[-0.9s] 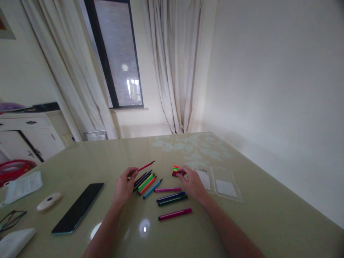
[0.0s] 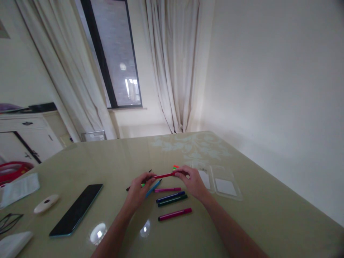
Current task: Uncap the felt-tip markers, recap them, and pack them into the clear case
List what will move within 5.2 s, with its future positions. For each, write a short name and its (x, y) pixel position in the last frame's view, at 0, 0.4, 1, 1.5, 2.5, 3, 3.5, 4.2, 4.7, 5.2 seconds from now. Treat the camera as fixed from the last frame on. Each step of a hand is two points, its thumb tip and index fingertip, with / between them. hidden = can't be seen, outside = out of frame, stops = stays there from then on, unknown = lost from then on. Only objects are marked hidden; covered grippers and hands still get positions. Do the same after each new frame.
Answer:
red marker: (163, 176) (166, 181) (169, 195) stops
light blue marker: (153, 188) (153, 188) (153, 188) (153, 188) (161, 180) (164, 181) (164, 181) (166, 190) (164, 192) (164, 192)
black marker: (142, 181) (142, 181) (142, 181) (142, 181) (142, 181) (142, 181) (142, 181) (142, 181) (143, 179) (157, 177)
light blue marker cap: hidden hidden (181, 172) (179, 172) (173, 174) (172, 178) (171, 179) hidden hidden hidden
left hand: (155, 178)/(157, 177) (162, 184)/(163, 184) (163, 189)/(163, 188) (155, 186)/(154, 187) (160, 182)/(160, 184) (162, 182)/(164, 183) (163, 182)/(163, 183) (164, 188)/(166, 192) (139, 181)/(141, 183) (153, 178)/(156, 177)
right hand: (175, 172)/(173, 173) (174, 175)/(172, 177) (184, 173)/(183, 173) (185, 173)/(178, 168) (176, 172)/(172, 174) (172, 176)/(171, 176) (172, 177)/(170, 177) (181, 176)/(179, 177) (177, 174)/(175, 170) (177, 171)/(175, 170)

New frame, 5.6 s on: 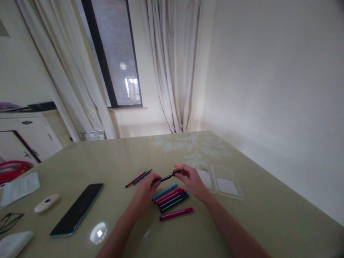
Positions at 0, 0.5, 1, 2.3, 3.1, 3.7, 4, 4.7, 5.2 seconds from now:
black marker: (163, 179) (166, 181) (167, 182) (166, 192) stops
brown marker: (135, 180) (135, 180) (135, 180) (156, 173) (165, 178) (165, 186) (166, 188) stops
dark purple marker: (142, 177) (142, 177) (142, 177) (142, 177) (142, 177) (142, 177) (142, 177) (142, 175) (160, 177)
left hand: (160, 181)/(162, 182) (163, 182)/(165, 182) (164, 184)/(166, 185) (150, 175)/(152, 175) (158, 181)/(161, 180) (161, 188)/(161, 190) (163, 190)/(164, 190) (138, 177)/(139, 177) (155, 178)/(157, 178)
right hand: (174, 174)/(174, 173) (175, 177)/(176, 175) (173, 175)/(173, 176) (178, 171)/(175, 171) (177, 174)/(174, 174) (182, 174)/(176, 172) (182, 177)/(175, 173) (181, 178)/(180, 177) (177, 173)/(175, 173)

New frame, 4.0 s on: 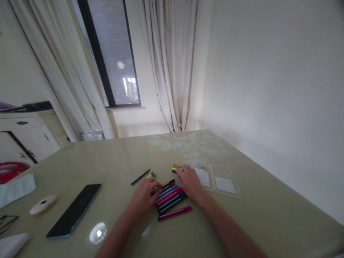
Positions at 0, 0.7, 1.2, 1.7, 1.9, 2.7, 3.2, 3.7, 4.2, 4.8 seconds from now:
dark purple marker: (141, 177) (141, 174) (159, 176) (164, 178) (165, 177) (166, 187) stops
yellow marker: hidden (144, 182) hidden hidden hidden hidden (145, 181) (154, 176) (160, 177) (164, 177)
left hand: (161, 189)/(163, 189) (136, 176)/(137, 176) (154, 177)/(155, 177) (157, 180)/(160, 180) (158, 181)/(160, 180) (164, 188)/(164, 188) (142, 181)/(143, 184) (152, 177)/(153, 177) (157, 180)/(159, 179) (159, 178)/(162, 177)
right hand: (180, 175)/(174, 171) (179, 176)/(179, 176) (175, 171)/(174, 172) (175, 173)/(173, 172) (175, 173)/(174, 172) (180, 175)/(174, 170) (179, 174)/(176, 171) (176, 170)/(174, 170) (173, 173)/(171, 172) (172, 174)/(169, 174)

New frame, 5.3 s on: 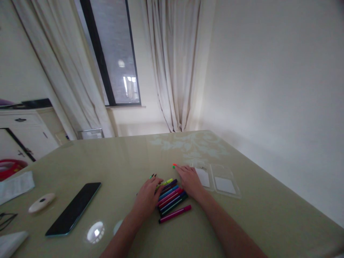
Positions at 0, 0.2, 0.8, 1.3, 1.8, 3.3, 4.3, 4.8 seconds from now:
neon green marker: hidden hidden (146, 181) (158, 178) (164, 179) (163, 183) stops
orange marker: (149, 185) (149, 185) (149, 185) hidden hidden (154, 178) (161, 178) (163, 179)
neon green marker cap: (175, 168) (177, 171) (177, 171) (173, 172) (171, 177) hidden hidden hidden
orange marker cap: (175, 165) (175, 165) (175, 165) (175, 165) (175, 165) (173, 171) (172, 173) (171, 175)
left hand: (163, 184)/(164, 183) (162, 185)/(165, 185) (142, 183)/(143, 183) (157, 179)/(158, 179) (160, 181)/(162, 181) (151, 178)/(152, 179) (158, 179)/(159, 181) (160, 180)/(162, 181)
right hand: (183, 175)/(174, 167) (179, 172)/(176, 169) (179, 172)/(174, 170) (174, 171)/(171, 170) (172, 175)/(169, 175) (180, 173)/(173, 170) (171, 173)/(169, 174) (170, 175)/(168, 175)

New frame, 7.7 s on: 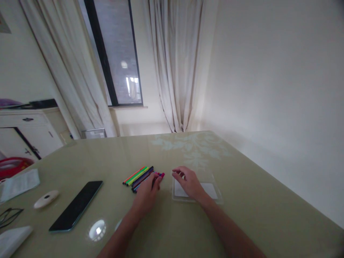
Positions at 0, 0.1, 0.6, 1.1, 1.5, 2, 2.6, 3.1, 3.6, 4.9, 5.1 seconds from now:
magenta marker: (158, 181) (161, 183) (169, 173) (172, 175) (185, 171) (177, 187) stops
dark green marker: hidden hidden hidden (156, 183) (156, 183) (156, 183) (160, 182) (162, 180) (173, 177) (179, 186) (179, 186)
left hand: (162, 177)/(161, 184) (162, 176)/(163, 186) (166, 179)/(166, 177) (167, 181)/(169, 189) (176, 199)/(176, 188) (177, 204)/(180, 196) (168, 188)/(170, 187) (163, 179)/(163, 184) (168, 183)/(173, 188) (176, 201)/(182, 194) (176, 202)/(181, 198)
right hand: (173, 173)/(172, 172) (167, 177)/(166, 175) (181, 163)/(181, 163) (179, 164)/(180, 163) (186, 160)/(185, 158) (176, 177)/(175, 173) (177, 177)/(174, 178) (170, 175)/(169, 173) (174, 169)/(175, 166) (180, 177)/(177, 176) (179, 178)/(177, 181)

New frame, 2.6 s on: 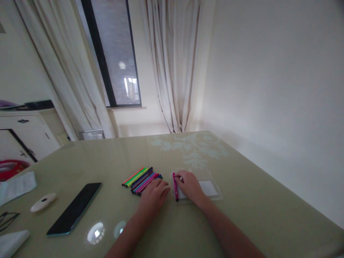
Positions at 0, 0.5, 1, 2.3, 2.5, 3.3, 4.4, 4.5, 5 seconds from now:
dark green marker: (160, 183) (162, 181) (173, 178) (179, 187) stops
dark blue marker: (154, 184) (154, 184) (154, 184) (154, 184) (154, 184) (161, 181) (181, 187) stops
left hand: (167, 189)/(169, 188) (162, 181)/(163, 185) (168, 184)/(172, 189) (175, 202)/(182, 195) (176, 203)/(181, 199) (160, 182)/(161, 184) (177, 203)/(185, 195) (176, 203)/(186, 195) (160, 183)/(162, 182)
right hand: (176, 178)/(173, 179) (169, 176)/(168, 174) (174, 170)/(174, 167) (179, 177)/(177, 177) (178, 179)/(177, 182) (171, 176)/(170, 177) (180, 176)/(179, 174) (180, 177)/(179, 176) (181, 174)/(180, 176)

